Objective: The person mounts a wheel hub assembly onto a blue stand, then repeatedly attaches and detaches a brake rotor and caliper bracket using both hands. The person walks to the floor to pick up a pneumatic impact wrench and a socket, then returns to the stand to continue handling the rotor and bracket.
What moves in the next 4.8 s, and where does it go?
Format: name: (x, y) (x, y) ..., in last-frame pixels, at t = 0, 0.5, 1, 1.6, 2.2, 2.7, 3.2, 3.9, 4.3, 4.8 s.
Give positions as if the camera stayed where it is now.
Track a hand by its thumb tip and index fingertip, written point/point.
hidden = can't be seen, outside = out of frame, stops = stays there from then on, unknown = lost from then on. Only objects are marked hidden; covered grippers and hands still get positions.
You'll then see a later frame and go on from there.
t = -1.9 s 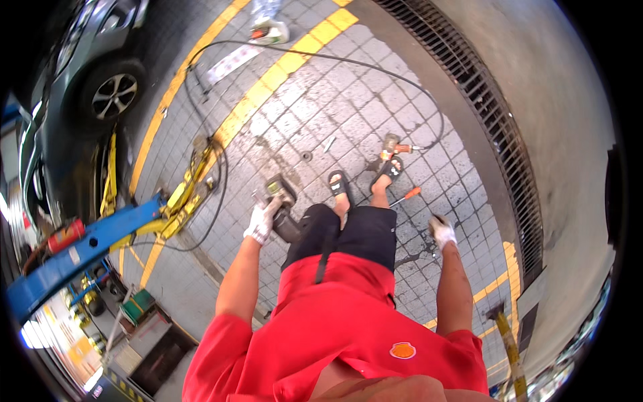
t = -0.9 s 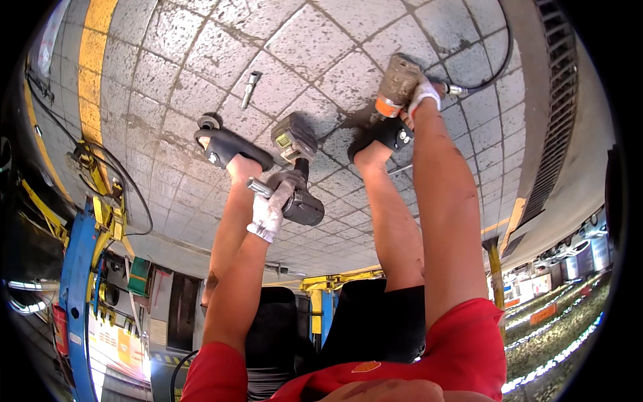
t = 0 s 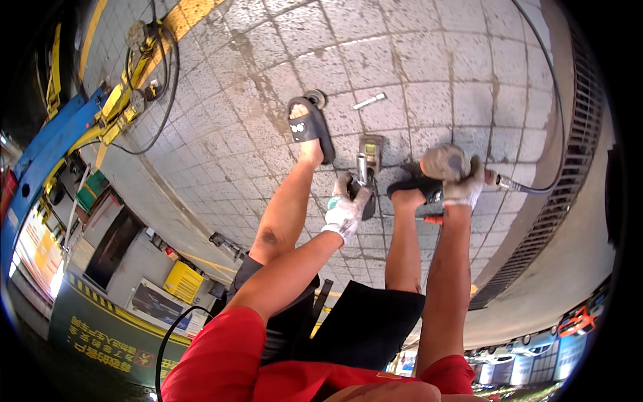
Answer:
black cordless impact wrench: (367, 177) (365, 160) (366, 178) stops
orange pneumatic impact wrench: (448, 166) (379, 43) (388, 54) stops
small round metal bearing ring: (315, 98) (315, 98) (315, 98) (329, 113) (413, 173) (420, 276) (423, 367) (545, 311) hidden hidden
left hand: (366, 189)/(349, 175) (368, 185)/(356, 170) (394, 250)/(400, 227) (392, 256)/(392, 246) (396, 269)/(391, 250) (194, 207)/(204, 189) (96, 206)/(102, 211) unknown
right hand: (475, 159)/(471, 156) (402, 39)/(399, 49) (324, 91)/(338, 67) (327, 113)/(337, 104) (414, 176)/(416, 159) (428, 285)/(430, 265) (423, 356)/(416, 357) (546, 301)/(532, 287) unknown

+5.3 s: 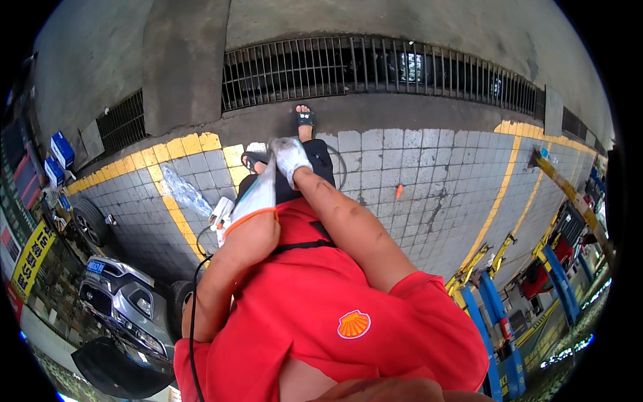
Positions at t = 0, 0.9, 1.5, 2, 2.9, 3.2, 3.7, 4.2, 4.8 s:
left hand: (272, 222)/(272, 198) outside (100, 340)/(77, 307) (120, 317)/(120, 320) (204, 289)/(203, 288) (191, 287)/(191, 283) (168, 277)/(171, 276) (162, 274)/(167, 271) (161, 314)/(168, 306)
right hand: (274, 149)/(275, 148) (371, 198)/(370, 202) (369, 193)/(367, 200) (350, 109)/(352, 113) (167, 121)/(173, 116) (148, 142)/(153, 135) (116, 191)/(118, 187) (151, 259)/(152, 253) (172, 299)/(176, 298)

